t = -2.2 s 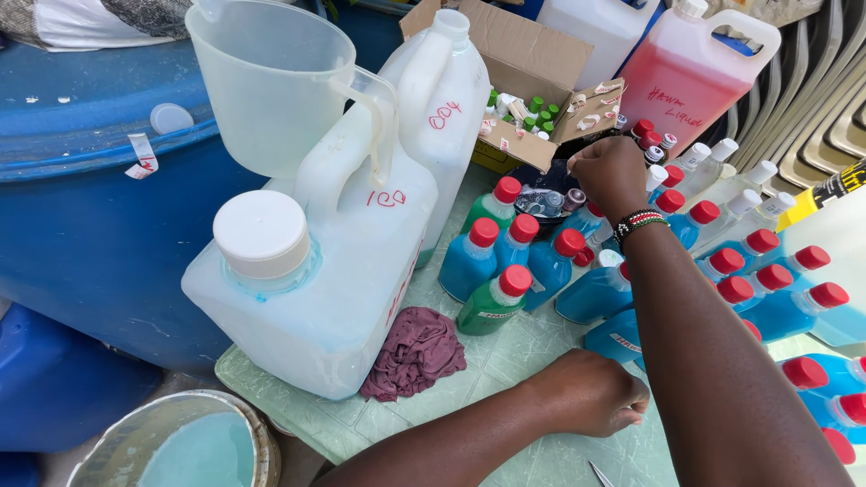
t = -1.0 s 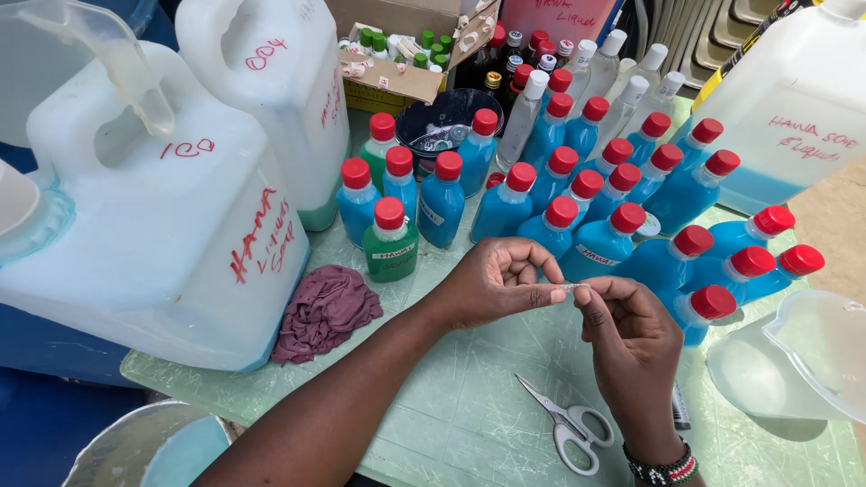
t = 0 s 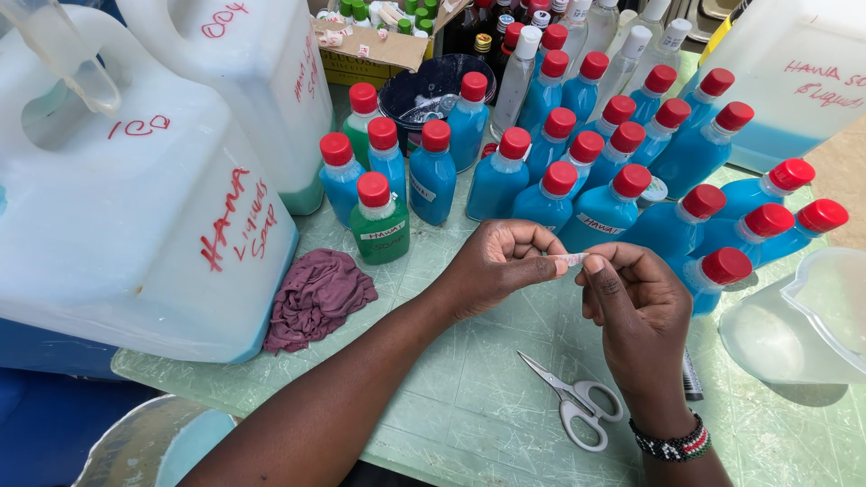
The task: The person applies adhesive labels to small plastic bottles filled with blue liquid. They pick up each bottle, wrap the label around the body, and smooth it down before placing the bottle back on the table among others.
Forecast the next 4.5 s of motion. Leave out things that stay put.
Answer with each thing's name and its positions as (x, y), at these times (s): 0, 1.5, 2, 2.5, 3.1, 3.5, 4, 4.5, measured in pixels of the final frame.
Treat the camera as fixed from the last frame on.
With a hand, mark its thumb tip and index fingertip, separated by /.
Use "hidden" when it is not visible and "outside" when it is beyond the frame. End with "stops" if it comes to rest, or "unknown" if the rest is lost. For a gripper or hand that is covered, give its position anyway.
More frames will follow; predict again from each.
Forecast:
small blue bottle with red cap: (498, 181) (498, 181) (498, 181) (498, 181) (513, 166) (499, 217) (538, 266) (527, 263)
small white label with red writing: (570, 258) (579, 258) (572, 254) (563, 261) (559, 262) (551, 271) (561, 283) (552, 280)
left hand: (567, 265)/(569, 262) (561, 254)/(561, 250) (535, 229)/(533, 234) (506, 205)/(496, 164) (527, 177)/(519, 124) (501, 235)/(491, 177) (555, 255)/(553, 201) (544, 272)/(535, 222)
right hand: (593, 259)/(583, 259) (574, 263)/(578, 257) (573, 260)/(579, 256) (554, 273)/(570, 260) (557, 274)/(568, 266) (552, 277)/(557, 272) (566, 280)/(564, 278) (551, 281)/(554, 276)

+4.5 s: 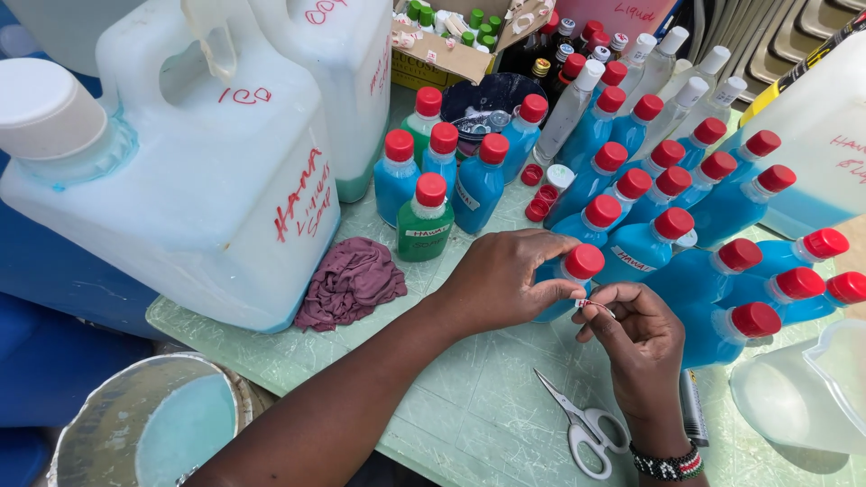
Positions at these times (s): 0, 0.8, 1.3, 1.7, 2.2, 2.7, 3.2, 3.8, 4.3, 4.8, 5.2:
small blue bottle with red cap: (564, 284) (563, 276) (570, 262) stops
small white label with red writing: (587, 304) (614, 307) (616, 322) (618, 330) (609, 326) (608, 324) (598, 330) (591, 322) (579, 292) (552, 297) (544, 287)
left hand: (586, 295)/(581, 247) (577, 253)/(582, 233) (602, 312)/(610, 306) (600, 325)/(615, 310) (595, 327)/(596, 322) (604, 330)/(593, 324) (578, 324)/(568, 328) (584, 335)/(594, 314) (566, 302)/(567, 286) (541, 291)/(538, 294) (537, 281)/(534, 284)
right hand: (587, 305)/(589, 301) (597, 300)/(617, 300) (593, 317)/(617, 317) (596, 328)/(615, 318) (600, 327)/(604, 317) (601, 324)/(605, 318) (590, 333)/(579, 315) (605, 328)/(599, 318) (593, 302)/(589, 291) (553, 301)/(568, 297) (549, 289)/(560, 294)

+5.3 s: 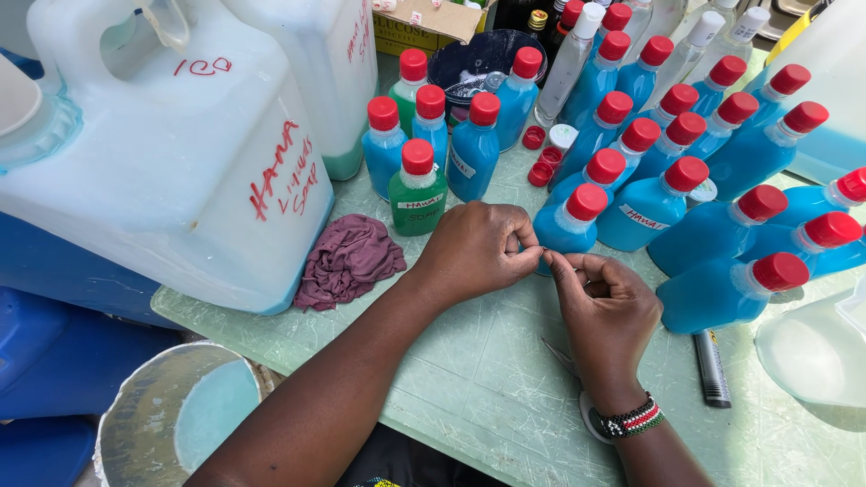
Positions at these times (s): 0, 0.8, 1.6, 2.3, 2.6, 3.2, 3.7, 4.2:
small blue bottle with red cap: (564, 227) (565, 234) (566, 243) (565, 247) (561, 254) (545, 249) (517, 147) (524, 142)
small white label with red writing: (544, 253) (544, 250) (557, 258) (554, 265) (558, 270) (548, 260) (514, 157) (517, 153)
left hand: (534, 243)/(530, 250) (537, 250)/(537, 213) (536, 257)/(543, 227) (542, 262)/(544, 230) (531, 258)/(536, 230) (505, 269)/(492, 265) (518, 290)/(511, 278) (545, 303)/(537, 290)
right hand: (550, 250)/(565, 257) (555, 257)/(585, 224) (582, 262)/(588, 228) (565, 274)/(577, 238) (590, 272)/(590, 235) (542, 222)/(553, 188) (505, 114)/(512, 83) outside

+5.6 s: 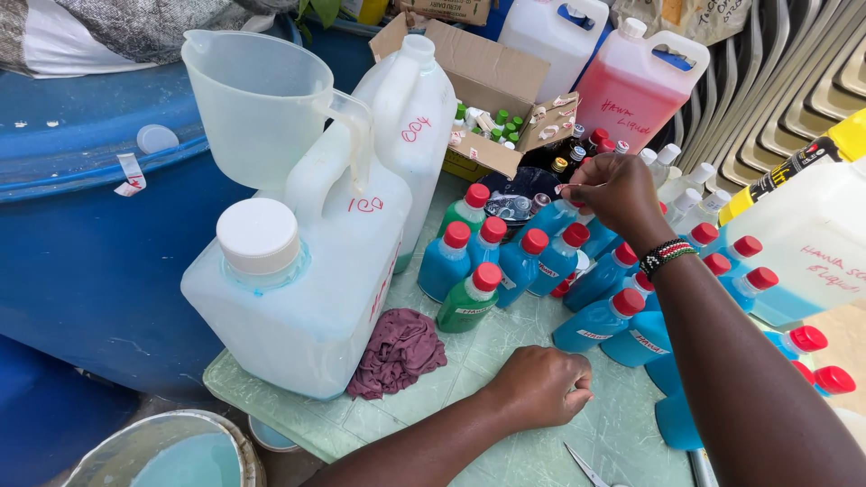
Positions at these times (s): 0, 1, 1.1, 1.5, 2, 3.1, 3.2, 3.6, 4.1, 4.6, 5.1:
small blue bottle with red cap: (552, 218) (576, 364) (575, 355) (576, 350) (576, 347) (577, 352) (580, 355) (578, 354) (573, 350) (578, 356) (578, 357)
small white label with red writing: (564, 189) (644, 363) (638, 372) (606, 388) (587, 383) (580, 382) (583, 384) (584, 384) (582, 379) (581, 384) (582, 386)
left hand: (592, 402)/(582, 391) (599, 390)/(591, 334) (600, 384)/(587, 325) (602, 382)/(593, 327) (593, 365)/(586, 323) (593, 386)/(590, 330) (597, 393)/(595, 335) (585, 386)/(589, 334) (578, 375)/(587, 325) (581, 385)/(592, 335) (583, 389)/(595, 335)
right hand: (559, 190)/(571, 193) (639, 365)/(654, 359) (632, 379)/(635, 373) (608, 396)/(610, 391) (587, 384)/(597, 389) (582, 378)/(612, 372) (582, 385)/(603, 362) (593, 382)/(601, 358) (604, 379)/(603, 356) (598, 383)/(602, 360) (597, 386)/(603, 360)

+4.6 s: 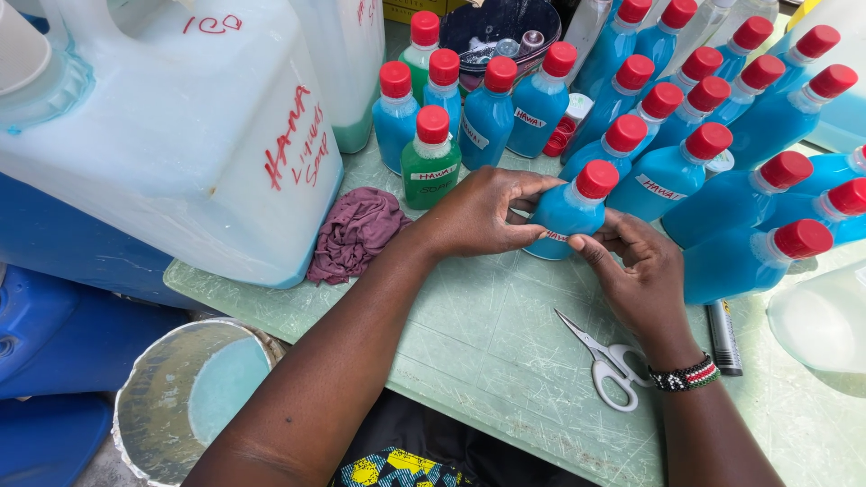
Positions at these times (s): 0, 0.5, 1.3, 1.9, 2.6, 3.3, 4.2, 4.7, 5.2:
small blue bottle with red cap: (568, 214) (564, 215) (565, 217) (564, 217) (564, 219) (564, 223) (558, 216) (505, 175) (505, 175)
small white label with red writing: (556, 237) (557, 237) (559, 240) (559, 241) (555, 241) (554, 243) (516, 210) (495, 191) (495, 191)
left hand: (551, 235)/(567, 176) (552, 239)/(570, 175) (555, 240)/(571, 177) (551, 238)/(570, 177) (548, 238)/(572, 177) (545, 241)/(571, 184) (518, 199)/(537, 211) (582, 275)/(596, 257) (604, 262)/(614, 239)
right hand: (577, 233)/(584, 206) (575, 236)/(582, 204) (586, 238)/(583, 205) (577, 242)/(581, 207) (575, 245)/(578, 212) (593, 241)/(586, 207) (542, 248)/(562, 225) (518, 214)/(547, 159) outside

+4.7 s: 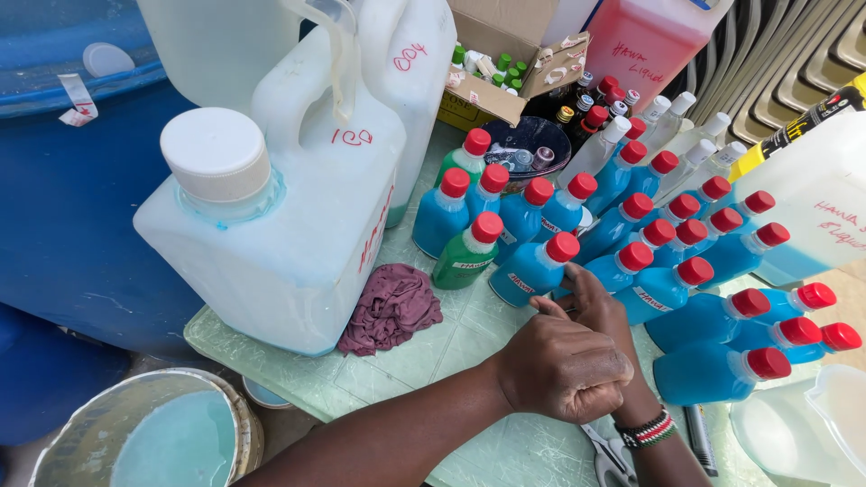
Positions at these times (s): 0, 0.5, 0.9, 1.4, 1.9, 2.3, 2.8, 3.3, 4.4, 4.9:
small blue bottle with red cap: (708, 373) (708, 373) (708, 373) (708, 373) (708, 373) (708, 373) (708, 373) (692, 370) (595, 323) (598, 318)
small white label with red writing: hidden hidden hidden hidden (602, 60) (732, 197) (770, 248) (811, 304) (638, 355) (625, 352)
left hand: (620, 380)/(631, 366) (631, 368)/(639, 350) (628, 370)/(631, 341) (620, 363)/(626, 341) (620, 357)/(630, 339) (612, 356)/(623, 341) (614, 346)/(624, 322) (619, 329)/(628, 319) (622, 335)/(613, 292) (618, 331)/(611, 292)
right hand: (541, 308)/(565, 263) (631, 66)/(621, 66) (589, 67)/(594, 73) (592, 69)/(590, 75) (609, 63)/(614, 68) (703, 248)/(749, 209) outside (721, 359)/(823, 316) (642, 354)/(650, 359) (611, 353)/(619, 354)

